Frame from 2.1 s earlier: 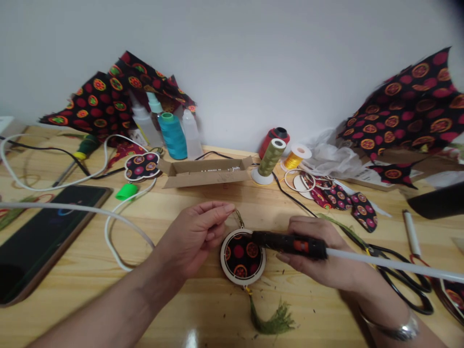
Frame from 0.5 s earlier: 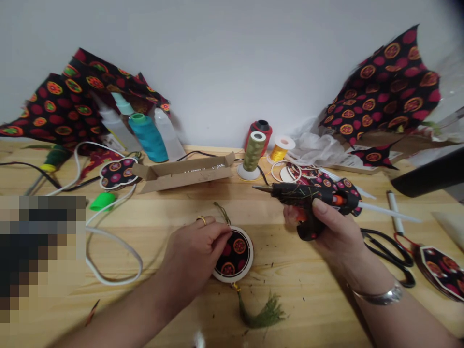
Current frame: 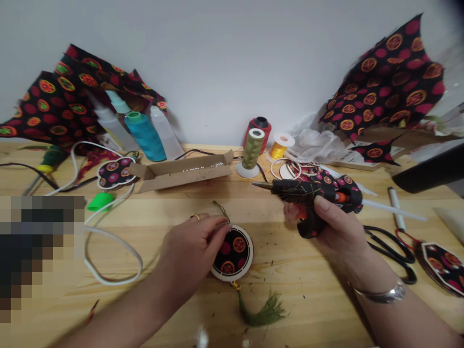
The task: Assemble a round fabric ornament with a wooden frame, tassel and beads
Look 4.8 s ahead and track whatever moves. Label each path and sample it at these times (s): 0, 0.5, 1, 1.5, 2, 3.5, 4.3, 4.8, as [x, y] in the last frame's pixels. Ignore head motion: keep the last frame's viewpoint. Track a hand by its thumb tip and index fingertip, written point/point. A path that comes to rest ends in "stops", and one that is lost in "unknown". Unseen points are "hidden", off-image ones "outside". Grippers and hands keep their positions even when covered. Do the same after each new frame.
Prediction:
black hot glue gun: [314, 196] [314, 195] [314, 196] [313, 196] [314, 197] [264, 255] stops
left hand: [225, 226]/[229, 227] [229, 229]/[227, 228] [228, 229]/[223, 231] [227, 228]/[225, 234] [229, 228]/[227, 233] [185, 198]/[194, 193] [193, 212]/[182, 193] [187, 201]/[191, 194]
right hand: [314, 198]/[297, 212] [314, 199]/[297, 210] [313, 199]/[298, 210] [312, 201]/[297, 211] [313, 201]/[298, 211] [247, 270]/[270, 264] unknown

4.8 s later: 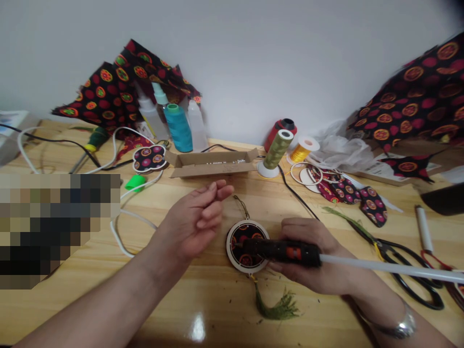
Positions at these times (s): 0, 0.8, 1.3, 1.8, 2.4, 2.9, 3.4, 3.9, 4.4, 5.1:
black hot glue gun: [287, 252] [333, 222] [334, 217] [335, 216] [336, 214] [337, 216] [336, 216] [335, 216] [335, 216] [328, 227]
left hand: [214, 191]/[221, 184] [220, 196]/[227, 173] [225, 198]/[233, 188] [230, 201]/[238, 189] [238, 205]/[236, 222] [233, 239]/[232, 237] [235, 247]/[240, 247] [232, 247]/[242, 243] [220, 252]/[236, 239] [219, 257]/[233, 246]
right hand: [269, 261]/[289, 258] [325, 235]/[315, 240] [329, 229]/[314, 231] unknown

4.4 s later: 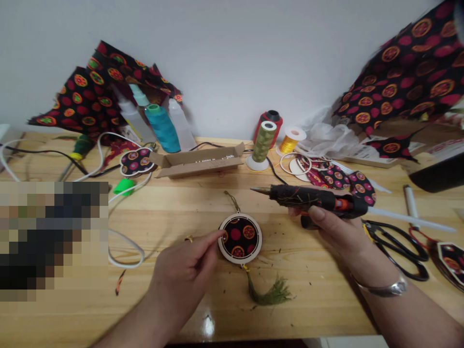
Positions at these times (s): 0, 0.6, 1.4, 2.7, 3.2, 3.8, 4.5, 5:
black hot glue gun: [315, 201] [310, 213] [304, 225] [302, 235] [303, 238] [303, 241] [326, 219] [342, 204]
handful of small silver beads: hidden hidden [189, 246] [197, 230] [200, 233] hidden hidden hidden
left hand: [211, 247]/[226, 233] [211, 252]/[225, 240] [204, 231]/[203, 210] [203, 243]/[193, 216] [210, 226]/[207, 209] [201, 219]/[203, 224] [212, 221]/[221, 219] [231, 226]/[232, 242]

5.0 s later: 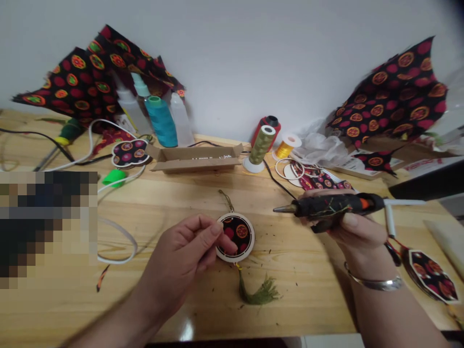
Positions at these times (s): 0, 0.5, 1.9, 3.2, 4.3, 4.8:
black hot glue gun: [332, 208] [332, 200] [325, 200] [323, 202] [322, 204] [292, 224]
left hand: [226, 224]/[225, 240] [246, 235]/[250, 237] [237, 246]/[246, 241] [240, 247]/[248, 237] [228, 228]/[237, 217] [203, 204]/[205, 184]
right hand: [344, 218]/[312, 196] [343, 207]/[317, 210] [329, 206]/[311, 212] [328, 208]/[308, 212] [324, 212]/[303, 211] [282, 237]/[292, 240]

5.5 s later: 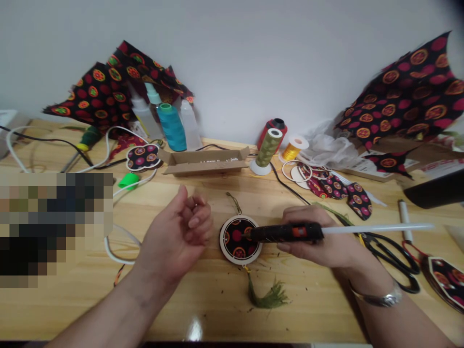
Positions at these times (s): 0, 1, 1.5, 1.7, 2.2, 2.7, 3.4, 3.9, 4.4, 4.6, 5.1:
black hot glue gun: [289, 233] [285, 236] [284, 237] [284, 237] [284, 238] [285, 237] [286, 237] [286, 237] [292, 237] [311, 221] [325, 206]
single small silver bead: hidden hidden hidden hidden hidden hidden hidden [215, 201] [223, 206] [233, 212] [240, 235]
left hand: [190, 191]/[200, 202] [207, 195]/[206, 203] [201, 200]/[196, 211] [201, 202]/[201, 206] [215, 202]/[202, 215] [222, 207]/[207, 217] [223, 205]/[210, 216] [216, 202]/[215, 206] [227, 208]/[222, 204] [235, 216]/[230, 209] [235, 232]/[242, 237]
right hand: [276, 242]/[297, 246] [272, 247]/[293, 248] [270, 247]/[294, 249] [270, 247]/[294, 250] [271, 247]/[295, 250] [271, 246]/[296, 249] [272, 246]/[295, 249] [273, 247]/[294, 249] [280, 249]/[296, 251] [306, 236]/[305, 236] [324, 211]/[302, 216]

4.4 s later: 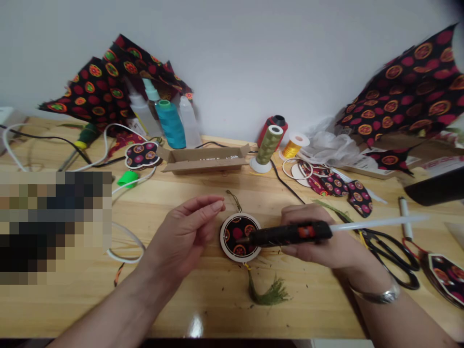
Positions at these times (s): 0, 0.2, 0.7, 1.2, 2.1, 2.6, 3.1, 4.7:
black hot glue gun: [293, 234] [312, 218] [326, 203] [326, 203] [325, 204] [323, 201] [321, 203] [316, 204]
single small silver bead: [223, 203] [232, 210] [240, 232] stops
left hand: [227, 206]/[222, 202] [235, 214]/[230, 206] [235, 230]/[242, 235] [232, 231]/[245, 235] [230, 229]/[241, 230] [201, 201]/[214, 189] [219, 224]/[222, 190] [221, 215]/[227, 201]
right hand: [280, 246]/[297, 248] [307, 233]/[306, 233] [325, 208]/[302, 214] [327, 210]/[305, 215] [327, 212]/[306, 214] [321, 209]/[304, 214] [316, 209]/[303, 216] [312, 211]/[302, 217]

